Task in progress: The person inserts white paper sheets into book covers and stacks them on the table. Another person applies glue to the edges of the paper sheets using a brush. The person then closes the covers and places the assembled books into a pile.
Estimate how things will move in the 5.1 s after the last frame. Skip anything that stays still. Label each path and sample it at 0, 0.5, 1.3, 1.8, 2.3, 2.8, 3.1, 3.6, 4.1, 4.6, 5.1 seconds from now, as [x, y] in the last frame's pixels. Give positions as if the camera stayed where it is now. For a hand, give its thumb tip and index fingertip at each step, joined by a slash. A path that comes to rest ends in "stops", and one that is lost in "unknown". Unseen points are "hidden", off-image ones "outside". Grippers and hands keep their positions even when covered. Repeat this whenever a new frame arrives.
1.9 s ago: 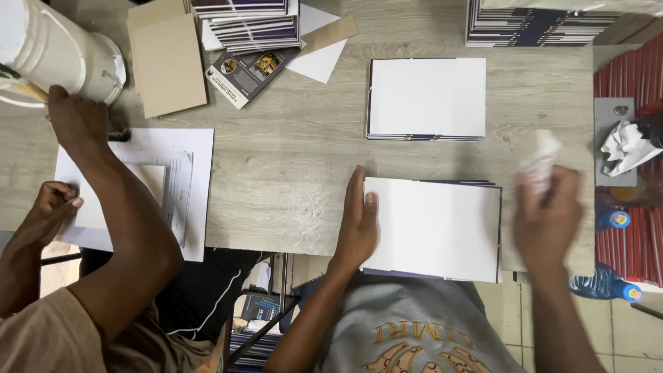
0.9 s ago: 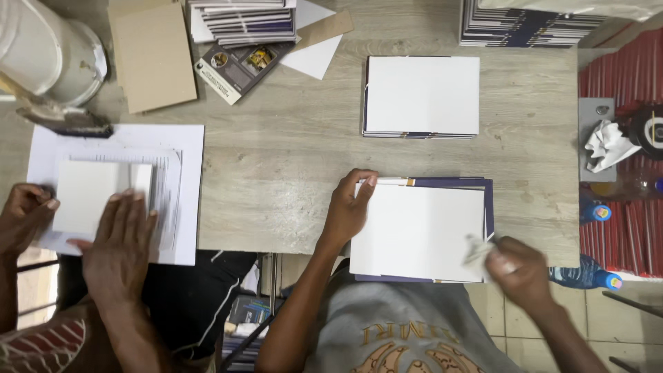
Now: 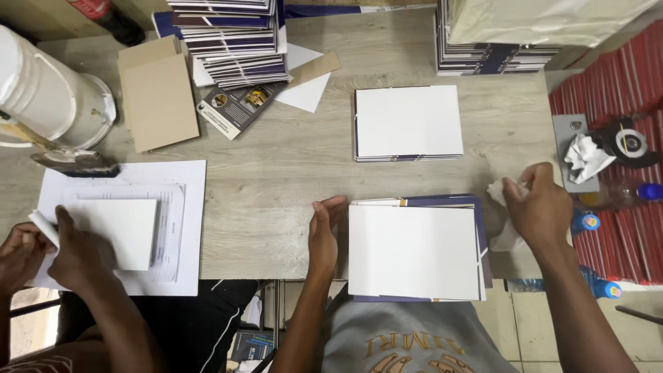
white sock used as a wiping cloth: [507, 212] [518, 201] stops
purple printed book cover with white lining: [413, 252] [413, 252] [407, 121] stops
white paper sheet: [43, 228] [43, 228] [257, 180] [264, 180] [255, 184] [322, 203] [391, 235] [409, 315] [428, 276] [425, 260] [429, 262]
left hand: [317, 203]/[344, 199] [350, 216]/[349, 223] [263, 167]/[252, 153] [250, 165]/[242, 160] [98, 245]/[75, 241] [307, 211]/[305, 211] [352, 237]/[348, 216] [423, 286]/[430, 275] [359, 234]/[348, 243] [369, 233]/[354, 214] [363, 227]/[359, 219]
right hand: [506, 177]/[524, 182] [459, 222]/[465, 201] [454, 155]/[445, 148] [495, 208]/[496, 207] [526, 172]/[525, 166] [348, 209]/[339, 202] [377, 237]/[373, 235] [431, 314]/[433, 307] [490, 245]/[495, 249] [472, 230]/[480, 213] [489, 223]/[492, 218]

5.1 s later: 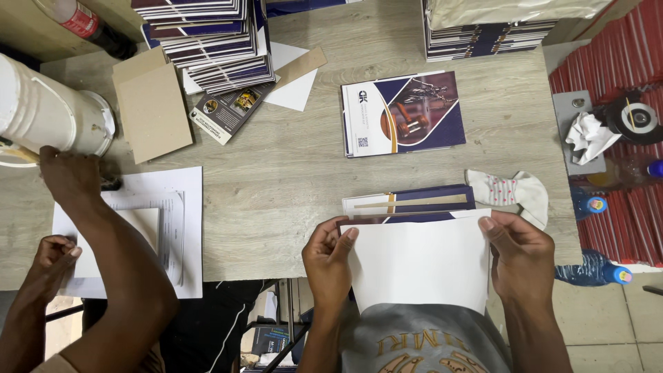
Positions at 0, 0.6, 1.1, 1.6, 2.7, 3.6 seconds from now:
white sock used as a wiping cloth: [515, 194] [515, 194] [515, 194] [515, 194] [515, 194] [491, 187]
purple book cover with tan board: [416, 257] [424, 259] [424, 260] [423, 260] [416, 209] [405, 218]
white paper sheet: [417, 263] [425, 265] [427, 265] [424, 265] [419, 208] [406, 219]
left hand: [354, 229]/[349, 220] [355, 237]/[351, 221] [352, 234]/[352, 226] [349, 233]/[353, 226] [354, 235]/[357, 213] [445, 216]/[422, 173]
right hand: [483, 221]/[487, 215] [495, 216]/[496, 219] [497, 217]/[497, 222] [499, 217]/[498, 224] [474, 244]/[473, 209] [491, 191]/[499, 215]

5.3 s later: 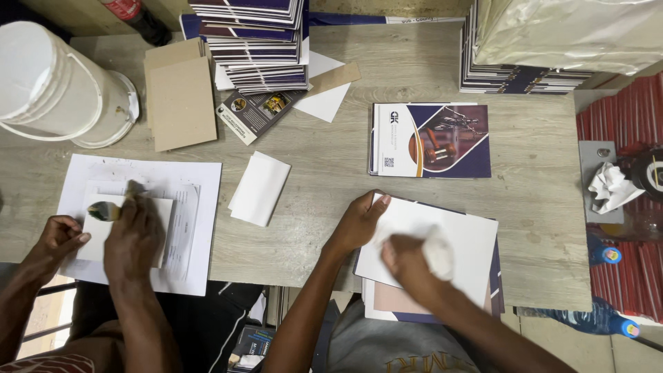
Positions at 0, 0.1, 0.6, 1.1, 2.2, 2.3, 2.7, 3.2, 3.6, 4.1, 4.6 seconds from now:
white sock used as a wiping cloth: [437, 254] [496, 219] [541, 242] stops
purple book cover with tan board: [427, 249] [421, 250] [434, 245] [440, 153] stops
white paper sheet: [428, 250] [422, 250] [434, 246] [441, 153] stops
purple book cover with pinkish board: [399, 300] [399, 300] [399, 300] [399, 300] [399, 300] [399, 300] [399, 300] [441, 282] [453, 285] [457, 284] [449, 286]
white paper sheet: [260, 189] [260, 189] [260, 189] [261, 184] [430, 346] [414, 343] [438, 289] [439, 290] [444, 288] [448, 286] [442, 287]
left hand: [387, 195]/[372, 212] [387, 196]/[374, 213] [378, 186]/[377, 207] [264, 164]/[247, 155] [415, 313]/[412, 316] [406, 311]/[402, 314] [372, 246]/[370, 247] [381, 251]/[370, 243] [385, 253]/[385, 235] [383, 254]/[385, 240] [371, 246]/[378, 251]
right hand: [393, 246]/[396, 257] [448, 216]/[451, 230] [531, 224]/[538, 214] [506, 153]/[516, 141] [431, 313]/[434, 310] [446, 331]/[450, 331] [494, 255]/[501, 267] [491, 256]/[500, 242] [511, 252]/[511, 251] [521, 250]/[518, 262] [516, 251]/[513, 260]

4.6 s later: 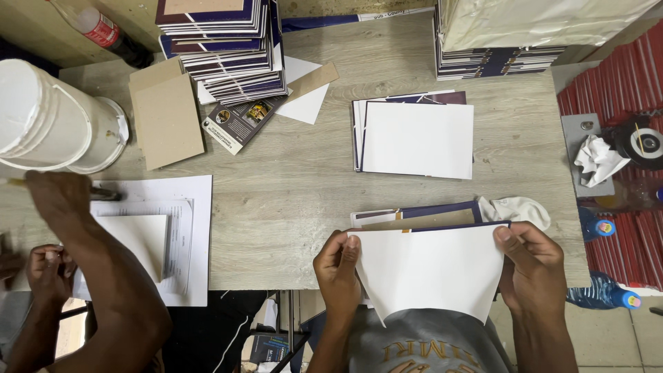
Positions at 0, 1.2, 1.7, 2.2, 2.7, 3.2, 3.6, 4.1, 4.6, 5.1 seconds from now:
white sock used as a wiping cloth: [516, 212] [516, 212] [516, 212] [516, 212] [516, 212] [516, 212] [516, 212] [500, 206] [451, 186] [405, 267]
purple book cover with pinkish board: [429, 269] [407, 273] [416, 270] [415, 274] [412, 259] [425, 228] [411, 244] [419, 254] [382, 244] [385, 254]
white paper sheet: [428, 273] [426, 274] [424, 274] [423, 276] [411, 256] [420, 228] [412, 243] [413, 247] stops
left hand: [354, 239]/[362, 243] [355, 241]/[362, 256] [350, 240]/[350, 264] [349, 240]/[353, 260] [335, 228]/[346, 238] [363, 261]/[351, 228] [466, 272]/[445, 219] [420, 243]/[386, 202] [440, 243]/[411, 206] [361, 217]/[346, 203]
right hand: [500, 229]/[499, 239] [506, 223]/[497, 236] [502, 227]/[494, 237] [501, 227]/[492, 238] [480, 242]/[475, 243] [493, 253]/[479, 251] [471, 273]/[506, 298] [504, 206]/[519, 216] [454, 191]/[467, 208] [405, 278]/[415, 285]

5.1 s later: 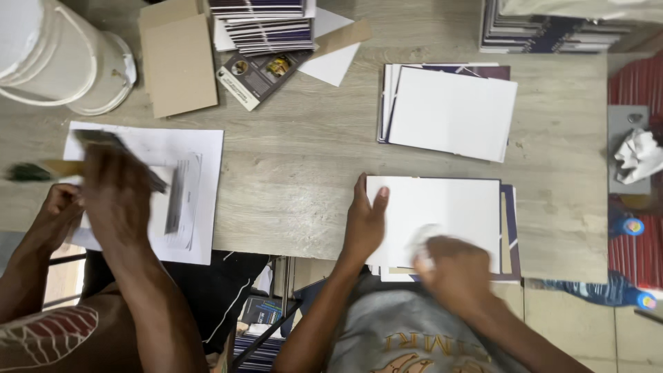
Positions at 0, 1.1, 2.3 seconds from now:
white sock used as a wiping cloth: [426, 243] [522, 174] [545, 184]
purple book cover with pinkish board: [434, 224] [439, 223] [445, 121]
left hand: [384, 188]/[366, 173] [381, 186]/[388, 184] [417, 72]/[383, 83]
right hand: [421, 254]/[430, 262] [513, 173]/[526, 178] [480, 123]/[494, 107]

